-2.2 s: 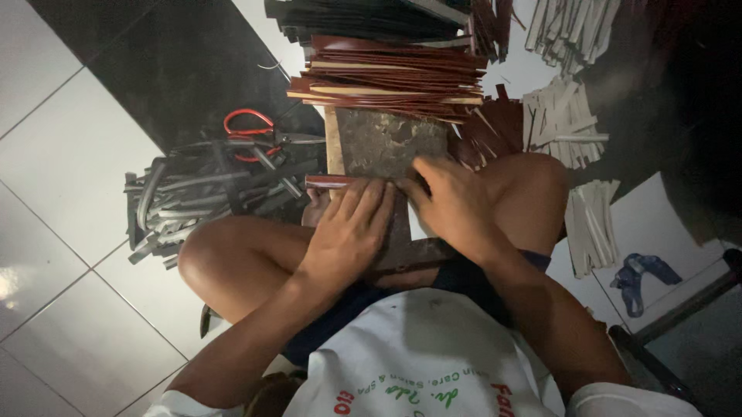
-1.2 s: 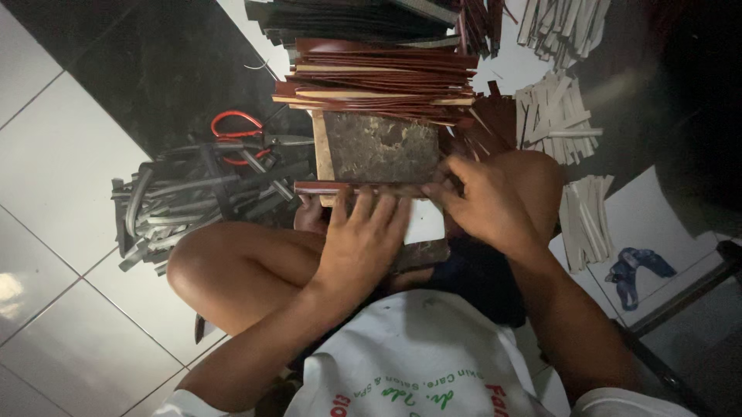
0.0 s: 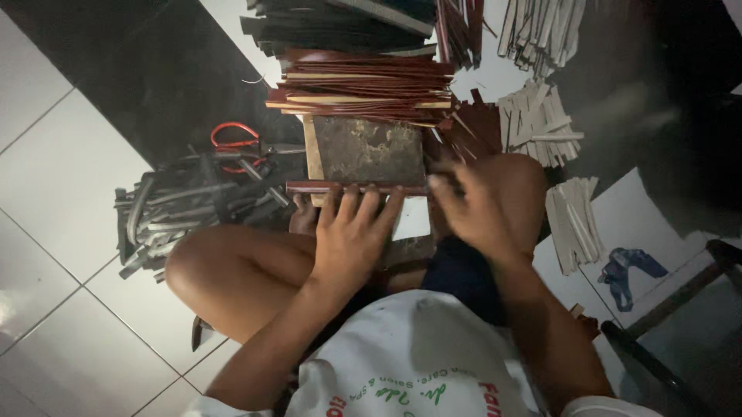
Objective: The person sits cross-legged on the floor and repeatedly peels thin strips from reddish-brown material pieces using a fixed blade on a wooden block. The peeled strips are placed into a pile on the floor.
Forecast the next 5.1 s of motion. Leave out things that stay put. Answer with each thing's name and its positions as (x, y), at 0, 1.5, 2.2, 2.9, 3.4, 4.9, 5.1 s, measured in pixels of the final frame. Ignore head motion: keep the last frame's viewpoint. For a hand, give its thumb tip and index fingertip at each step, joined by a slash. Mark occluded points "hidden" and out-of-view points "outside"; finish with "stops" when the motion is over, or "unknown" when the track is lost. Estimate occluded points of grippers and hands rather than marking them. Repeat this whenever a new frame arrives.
reddish-brown strip: (357, 188) (471, 110) hidden hidden hidden hidden hidden
grey foam strip: (388, 15) (388, 15) outside (313, 10) (336, 199) (316, 202) hidden
left hand: (383, 221)/(398, 184) (366, 149)/(372, 129) (319, 195)/(327, 188) (329, 185)/(334, 178) (328, 191)/(325, 173) (340, 195)/(333, 181) (338, 196)/(332, 182)
right hand: (431, 181)/(432, 166) (492, 195)/(488, 189) (393, 20)/outside (405, 28)/(408, 14) (402, 181)/(405, 168) (383, 191)/(384, 184) (377, 188)/(380, 186)

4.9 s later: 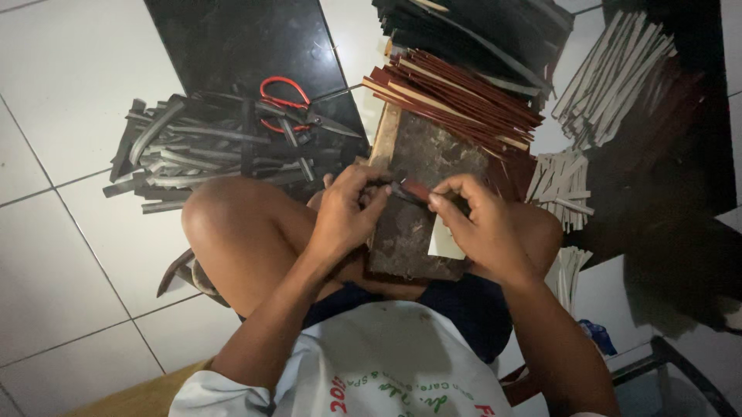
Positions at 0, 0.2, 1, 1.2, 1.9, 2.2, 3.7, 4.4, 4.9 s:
left hand: (387, 192)/(385, 176) (387, 192)/(387, 176) (396, 188)/(385, 174) (397, 187)/(386, 175) (384, 201)/(406, 185) (383, 221)/(407, 190) (387, 221)/(411, 187) (417, 230)/(433, 195) (415, 220)/(426, 188)
right hand: (435, 202)/(434, 196) (426, 197)/(427, 196) (419, 198)/(426, 193) (420, 198)/(425, 191) (441, 206)/(449, 205) (442, 207)/(448, 206) (454, 204)/(461, 201) (453, 206)/(471, 200) (451, 203)/(458, 190)

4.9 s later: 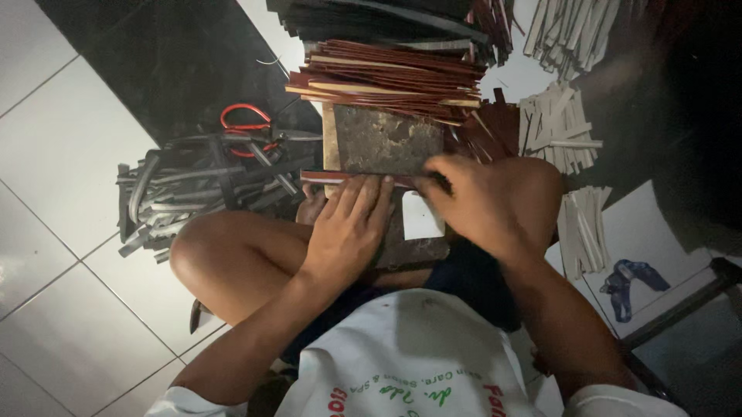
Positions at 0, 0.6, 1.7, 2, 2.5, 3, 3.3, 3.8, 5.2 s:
reddish-brown strip: (373, 180) (361, 171) (358, 175) (359, 174) (356, 173) (377, 174) (387, 172) (440, 219) hidden
left hand: (387, 211)/(386, 177) (374, 200)/(369, 168) (385, 213)/(398, 176) (383, 211)/(397, 176) (383, 217)/(399, 178) (400, 230)/(385, 200) (424, 214)/(421, 216) (413, 147)/(418, 163) (412, 351)/(422, 307)
right hand: (421, 183)/(426, 167) (418, 179)/(423, 165) (422, 185)/(430, 176) (446, 184)/(445, 167) (422, 211)/(424, 187) (425, 202)/(427, 189) (439, 236)/(432, 229) (465, 282)/(461, 280) outside

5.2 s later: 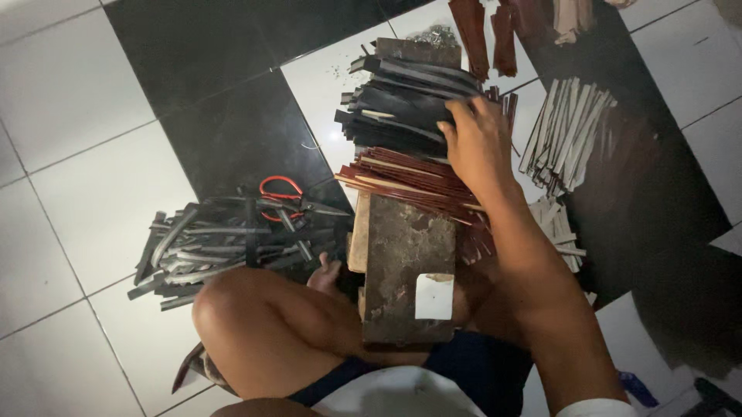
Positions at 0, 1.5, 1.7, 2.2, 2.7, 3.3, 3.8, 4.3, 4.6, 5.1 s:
grey foam strip: hidden (405, 246) (424, 254) (391, 245) hidden hidden hidden hidden hidden hidden
reddish-brown strip: hidden hidden (467, 205) (395, 242) (392, 240) (395, 240) (407, 247) stops
left hand: (441, 406)/(453, 367) (377, 238)/(367, 223) (384, 241)/(374, 227) (376, 240)/(375, 226) (376, 233)/(372, 223) (386, 233)/(373, 223) (381, 236)/(373, 225) (371, 249)/(389, 237) (360, 260)/(386, 240) (358, 263)/(380, 237)
right hand: (442, 124)/(451, 104) (398, 184)/(404, 180) (469, 224)/(485, 216) (404, 244)/(406, 239) (397, 239)/(401, 238) (397, 238)/(403, 239) (422, 252)/(431, 249) stops

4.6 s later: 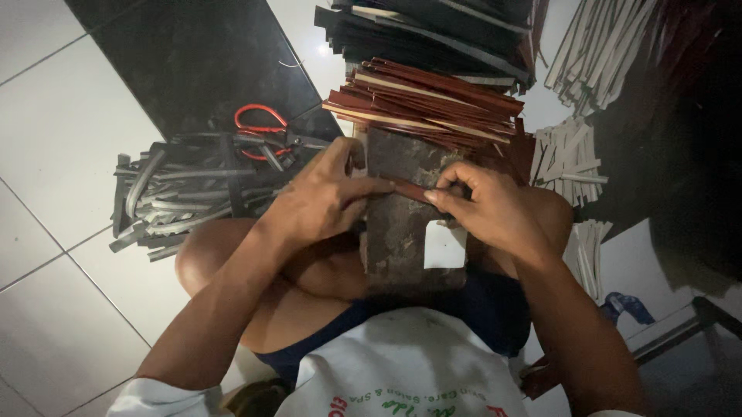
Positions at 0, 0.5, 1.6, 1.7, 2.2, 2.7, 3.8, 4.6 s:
reddish-brown strip: (414, 191) (412, 188) (420, 193) (421, 193) (419, 192) (422, 193) (399, 191) (400, 191)
left hand: (361, 209)/(391, 184) (358, 212)/(382, 181) (381, 219)/(399, 184) (384, 220)/(407, 185) (404, 228)/(421, 195) (409, 231)/(434, 197) (401, 229)/(418, 194) (423, 237)/(442, 199)
right hand: (428, 197)/(437, 194) (429, 194)/(439, 190) (445, 203)/(453, 198) (445, 201)/(453, 197) (443, 201)/(454, 199) (459, 212)/(459, 200) (445, 205)/(449, 191) (454, 209)/(457, 197)

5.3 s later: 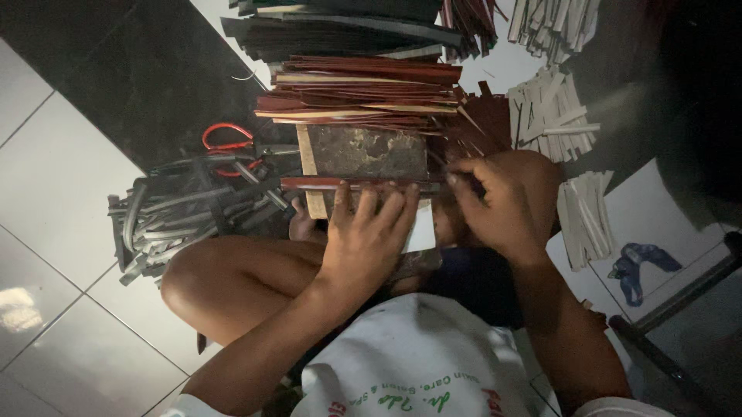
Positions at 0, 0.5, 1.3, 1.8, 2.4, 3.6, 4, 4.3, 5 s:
reddish-brown strip: (362, 184) (354, 183) (368, 213) (398, 236) (453, 185) hidden hidden hidden hidden
grey foam strip: hidden hidden hidden hidden hidden (334, 10) (363, 94) (375, 212) (394, 230)
grey foam strip: hidden hidden hidden hidden hidden hidden (342, 86) (355, 104) (355, 104)
left hand: (400, 227)/(411, 183) (394, 221)/(404, 181) (415, 250)/(420, 247) (383, 221)/(387, 232) (403, 222)/(390, 167) (344, 220)/(347, 208) (340, 220)/(341, 207) (320, 205)/(308, 185) (337, 226)/(319, 205)
right hand: (449, 181)/(450, 169) (422, 183)/(429, 176) (434, 261)/(427, 252) (451, 289)/(447, 295) (497, 241)/(492, 237) (409, 25)/(404, 14) (411, 113)/(416, 110) (414, 228)/(421, 220) (483, 152)/(489, 126)

